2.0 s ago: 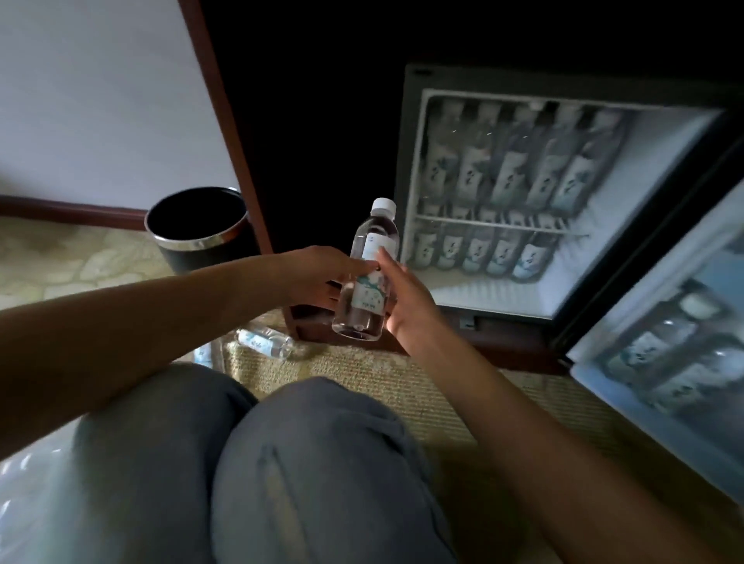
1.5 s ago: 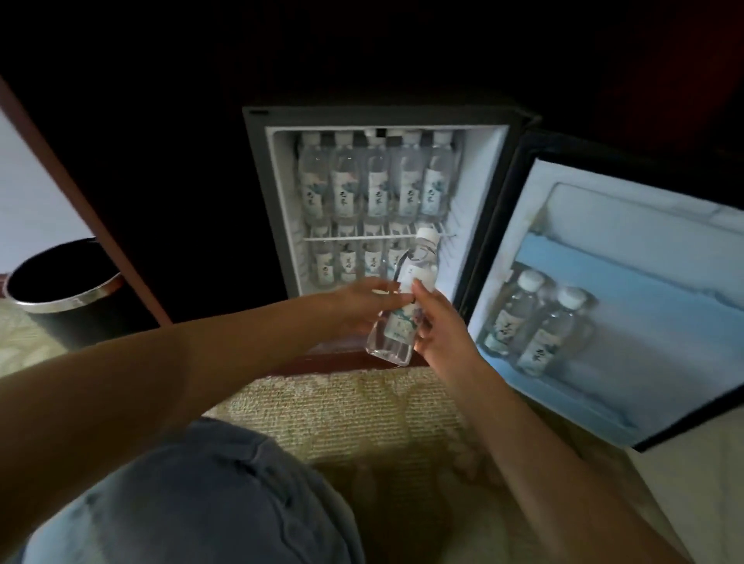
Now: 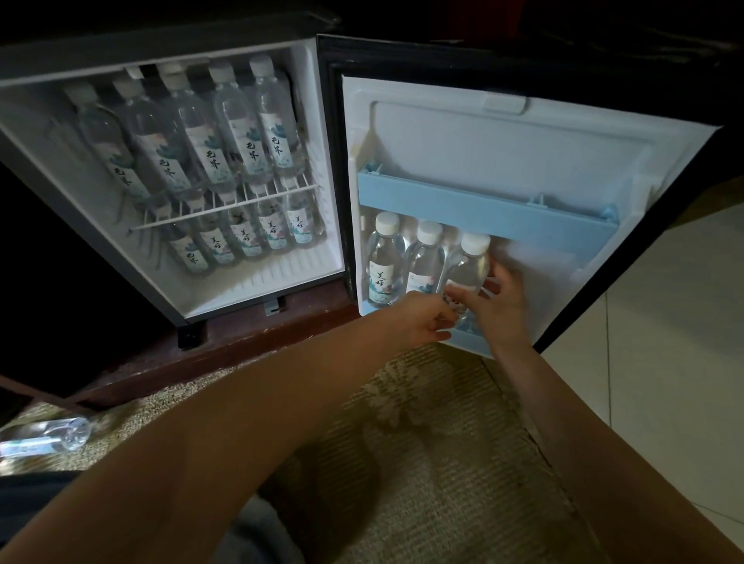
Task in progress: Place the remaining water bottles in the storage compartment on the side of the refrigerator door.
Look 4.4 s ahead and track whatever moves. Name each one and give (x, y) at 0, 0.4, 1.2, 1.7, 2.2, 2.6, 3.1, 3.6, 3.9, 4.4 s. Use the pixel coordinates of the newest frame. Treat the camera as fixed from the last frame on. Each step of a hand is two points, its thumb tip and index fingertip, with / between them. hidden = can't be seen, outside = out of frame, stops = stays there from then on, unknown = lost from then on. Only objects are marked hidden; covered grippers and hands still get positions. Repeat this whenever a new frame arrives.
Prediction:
clear water bottle with white cap: (41, 438) (41, 438) (41, 438) (41, 438) (41, 438) (41, 438) (41, 438) (29, 441) (50, 448) (75, 495)
left hand: (454, 324)/(455, 311) (455, 317)/(459, 306) (398, 318)/(401, 314) (191, 256)/(206, 252) outside outside outside (34, 493)/(38, 486) (40, 491)/(49, 485) (53, 501)/(70, 494)
right hand: (446, 287)/(474, 255) (446, 293)/(482, 264) (424, 330)/(430, 320) (265, 287)/(266, 285) outside outside outside/(11, 440) (59, 445)/(27, 419) (58, 467)/(59, 433) (67, 528)/(84, 498)

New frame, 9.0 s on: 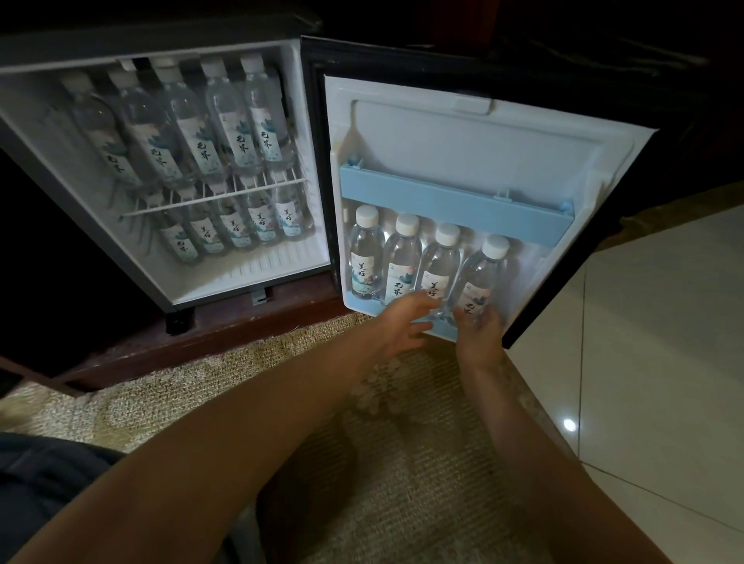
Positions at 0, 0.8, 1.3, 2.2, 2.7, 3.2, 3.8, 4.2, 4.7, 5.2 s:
clear water bottle with white cap: (478, 284) (459, 292) (459, 292) (459, 292) (459, 292) (459, 292) (459, 292) hidden hidden hidden
clear water bottle with white cap: hidden hidden hidden outside outside outside (212, 198) (237, 168) (259, 145) (243, 119)
clear water bottle with white cap: (231, 119) (231, 119) (231, 119) (231, 119) (231, 119) (231, 119) (231, 119) (231, 119) (229, 120) (214, 134)
left hand: (440, 306)/(434, 297) (97, 221)/(129, 225) outside outside outside outside/(18, 292) (216, 157)/(217, 168) (205, 109)/(193, 90) (227, 85)/(210, 76) (202, 118)/(189, 98)
right hand: (455, 306)/(470, 304) (235, 275)/(248, 267) outside outside outside/(3, 505) outside (183, 180)/(183, 198) (217, 168)/(231, 171) (241, 145)/(251, 155) (230, 98)/(232, 121)

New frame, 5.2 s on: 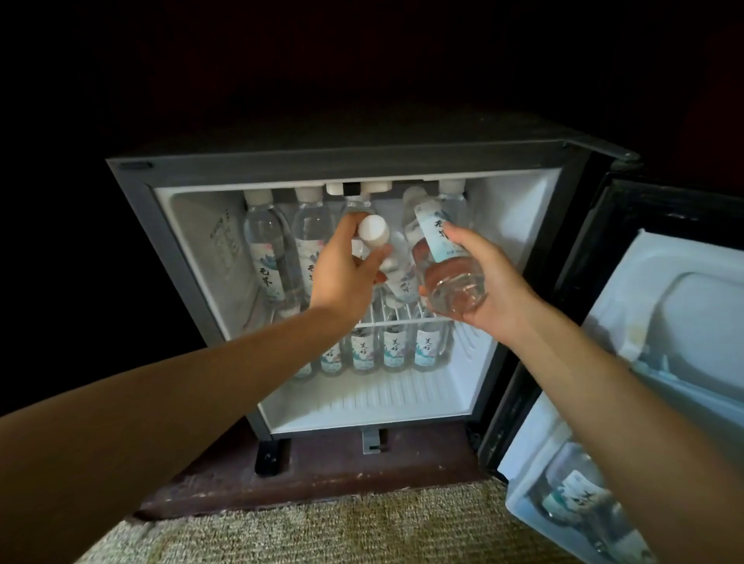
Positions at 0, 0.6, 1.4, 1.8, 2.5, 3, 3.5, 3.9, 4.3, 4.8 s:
clear water bottle with white cap: (441, 252) (402, 220) (409, 211) hidden hidden hidden hidden hidden hidden hidden
clear water bottle with white cap: (391, 261) (373, 262) (369, 265) (374, 265) (371, 264) (382, 258) (396, 228) (403, 235) (402, 235) (394, 246)
left hand: (386, 244)/(376, 220) (363, 246)/(350, 225) (356, 250)/(346, 233) (362, 247)/(351, 229) (357, 243)/(347, 225) (369, 235)/(355, 214) (378, 262)/(387, 231) (374, 286)/(372, 251) (370, 292)/(370, 263) (260, 352)/(274, 335)
right hand: (435, 228)/(421, 251) (395, 199)/(406, 211) (413, 193)/(397, 207) (431, 171)/(413, 178) (369, 193)/(364, 205) (395, 280)/(397, 248) (396, 253)/(415, 254) (378, 283)/(410, 262) (382, 290)/(403, 279) (314, 338)/(317, 317)

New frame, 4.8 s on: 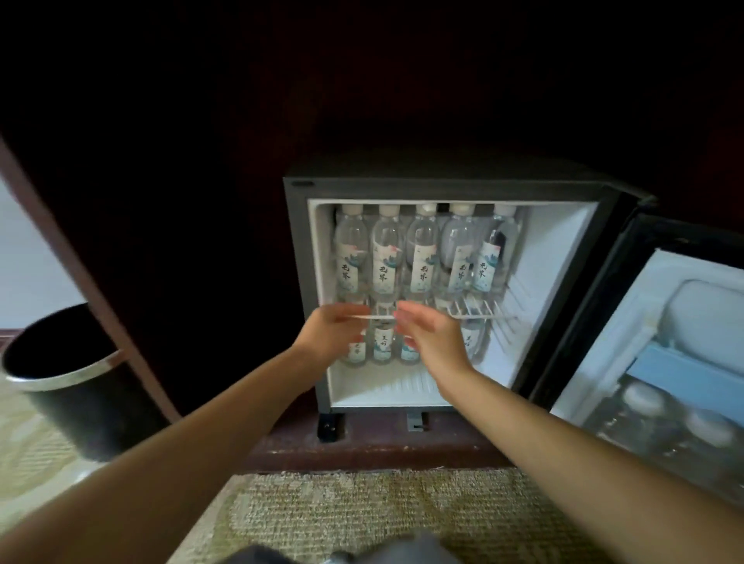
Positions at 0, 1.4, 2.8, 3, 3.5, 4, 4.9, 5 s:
clear water bottle with white cap: hidden (65, 524) (321, 439) (385, 398) (430, 349) (468, 304) (437, 327) (432, 339)
left hand: (362, 324)/(368, 314) (92, 548)/(48, 558) (289, 468)/(284, 419) (354, 419)/(334, 381) (405, 376)/(385, 367) (446, 350)/(437, 337) (418, 336)/(412, 342) (415, 352)/(405, 357)
right hand: (398, 318)/(397, 303) (104, 545)/(110, 551) (341, 401)/(334, 423) (408, 366)/(403, 382) (453, 319)/(452, 325) (467, 282)/(482, 271) (457, 301)/(456, 317) (450, 318)/(449, 329)

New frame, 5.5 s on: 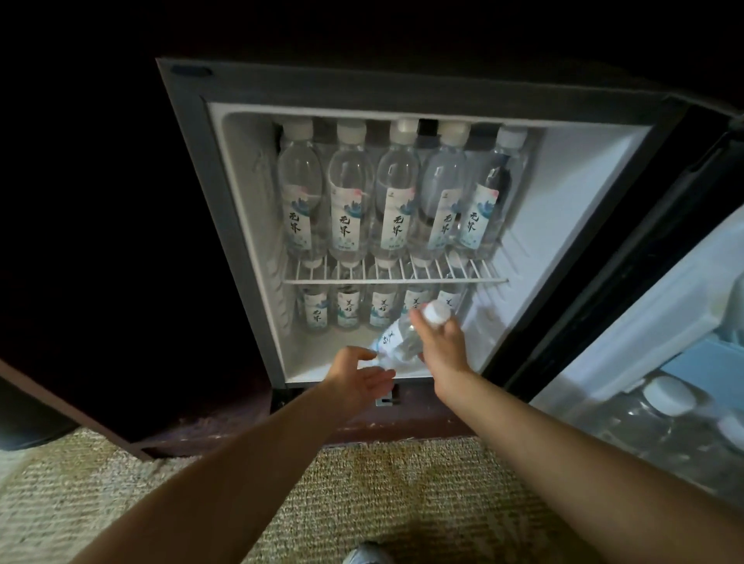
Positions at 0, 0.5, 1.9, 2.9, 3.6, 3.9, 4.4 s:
clear water bottle with white cap: (407, 335) (370, 303) hidden hidden hidden hidden hidden
mini fridge door with blue shelves: (668, 366) (668, 366) (668, 366) (668, 366) (668, 366) (702, 383) (718, 432)
left hand: (372, 361)/(382, 364) (376, 335)/(383, 333) (536, 421)/(488, 337) outside outside outside outside
right hand: (411, 309)/(420, 314) (375, 300)/(394, 289) (698, 343)/(688, 325) outside outside outside outside

